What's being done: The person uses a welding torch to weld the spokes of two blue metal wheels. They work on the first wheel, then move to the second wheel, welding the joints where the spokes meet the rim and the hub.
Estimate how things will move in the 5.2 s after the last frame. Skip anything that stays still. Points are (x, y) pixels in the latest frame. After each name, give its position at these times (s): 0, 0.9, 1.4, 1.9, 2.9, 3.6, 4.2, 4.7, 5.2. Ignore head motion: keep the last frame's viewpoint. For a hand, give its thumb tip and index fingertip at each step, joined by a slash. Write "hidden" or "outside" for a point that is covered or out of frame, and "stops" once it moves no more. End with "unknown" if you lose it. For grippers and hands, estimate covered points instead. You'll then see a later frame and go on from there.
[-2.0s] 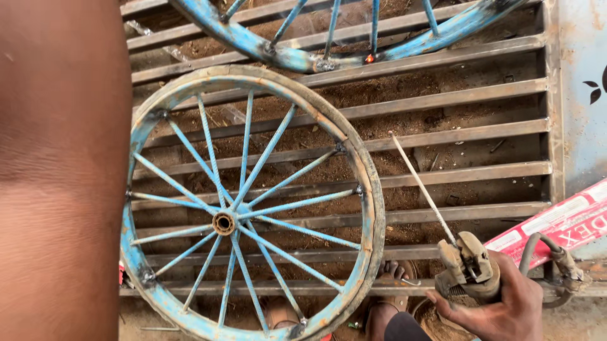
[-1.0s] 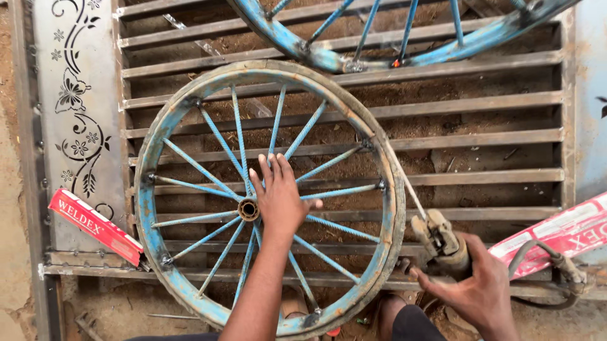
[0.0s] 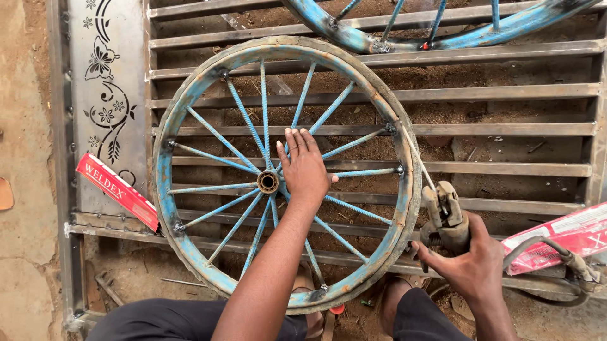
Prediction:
welding electrode holder with rod: (446, 220) (431, 215) (429, 214) (422, 217) (422, 219) (424, 219) (424, 217) (456, 203) (430, 215)
left hand: (336, 179)/(300, 131) (336, 181)/(302, 131) (338, 180)/(302, 130) (338, 178)/(302, 129) (341, 177)/(305, 129) (343, 177)/(307, 129) (343, 177)/(306, 127) (341, 176)/(306, 126) (334, 162)/(305, 120)
right hand: (418, 245)/(455, 219) (408, 239)/(441, 214) (405, 239)/(439, 215) (404, 238)/(435, 213) (404, 239)/(434, 213) (406, 238)/(437, 213) (405, 238)/(436, 213) (421, 230)/(448, 210) (408, 236)/(437, 214)

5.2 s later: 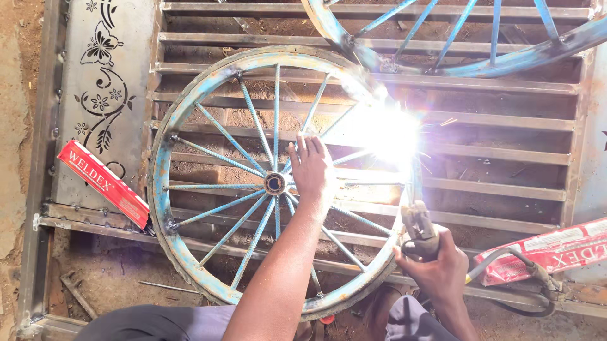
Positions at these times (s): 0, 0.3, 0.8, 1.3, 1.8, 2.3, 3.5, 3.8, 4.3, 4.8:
welding electrode holder with rod: (420, 231) (418, 229) (417, 227) (415, 228) (415, 226) (408, 228) (422, 230) stops
left hand: (332, 173)/(310, 129) (339, 185)/(311, 135) stops

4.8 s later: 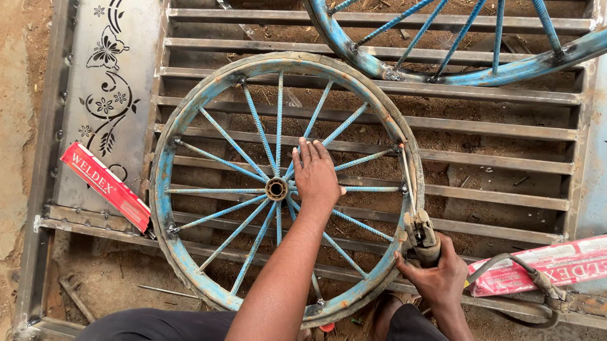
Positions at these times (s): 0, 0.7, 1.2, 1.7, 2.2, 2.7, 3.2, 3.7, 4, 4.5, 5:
welding electrode holder with rod: (422, 240) (422, 238) (424, 237) (428, 236) (437, 230) (441, 227) (468, 240) (508, 269) (517, 271) (480, 273) (445, 265)
left hand: (342, 194)/(313, 141) (342, 193)/(314, 141) (342, 193)/(314, 141) (341, 193)/(314, 142) (341, 195)/(314, 142) (344, 194)/(315, 142) (344, 192)/(316, 141) (336, 193)/(316, 143) (339, 192)/(320, 143) (353, 199)/(331, 146) (379, 214)/(343, 175)
right hand: (399, 256)/(428, 237) (400, 254)/(429, 237) (400, 254)/(429, 237) (402, 253)/(432, 237) (406, 252)/(435, 237) (411, 249)/(440, 237) (427, 260)/(462, 239) (461, 282)/(494, 272) (472, 289)/(492, 289) (440, 292)/(472, 259) (435, 291)/(450, 255)

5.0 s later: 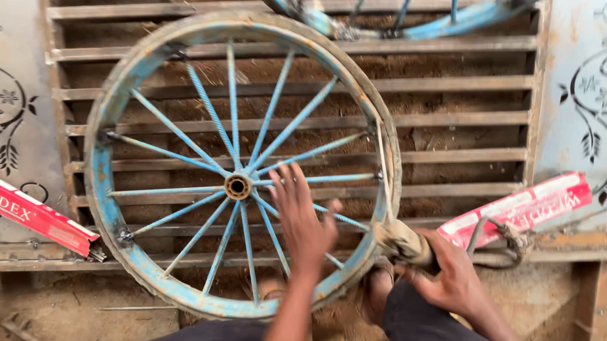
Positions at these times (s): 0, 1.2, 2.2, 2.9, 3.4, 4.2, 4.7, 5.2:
welding electrode holder with rod: (406, 244) (391, 236) (390, 228) (391, 230) (395, 229) (405, 235) (398, 233) (398, 231)
left hand: (337, 203)/(294, 169) (373, 250)/(383, 240) (377, 248)/(386, 241) (379, 250)/(390, 242) (382, 248)/(391, 236) (395, 269)/(398, 249) (394, 265)/(394, 247) (395, 263)/(394, 245)
right hand: (400, 272)/(409, 233) (384, 275)/(404, 256) (382, 261)/(400, 245) (384, 263)/(404, 246) (385, 262)/(406, 249) (397, 256)/(413, 244) (386, 262)/(412, 248) (386, 261)/(415, 248)

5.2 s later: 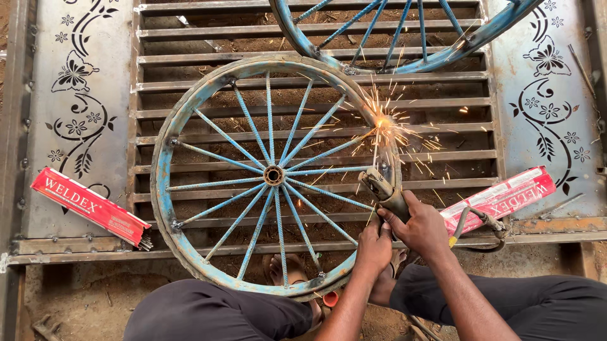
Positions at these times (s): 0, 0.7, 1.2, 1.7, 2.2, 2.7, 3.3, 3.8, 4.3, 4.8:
welding electrode holder with rod: (386, 194) (386, 195) (383, 195) (383, 195) (384, 197) (382, 197) (382, 197) (384, 196) (403, 190) (410, 191)
left hand: (388, 223)/(385, 213) (389, 221)/(388, 213) (388, 222)/(387, 213) (389, 223)/(387, 215) (389, 224)/(389, 215) (389, 225)/(388, 215) (389, 226)/(387, 216) (389, 226)/(386, 215) (398, 223)/(386, 203) (401, 229)/(394, 227)
right hand: (379, 212)/(401, 204) (379, 211)/(398, 202) (379, 213)/(397, 202) (378, 212)/(398, 205) (379, 214)/(398, 204) (378, 214)/(398, 205) (378, 214)/(399, 208) (378, 214)/(399, 206) (392, 204)/(405, 197) (386, 213)/(401, 195)

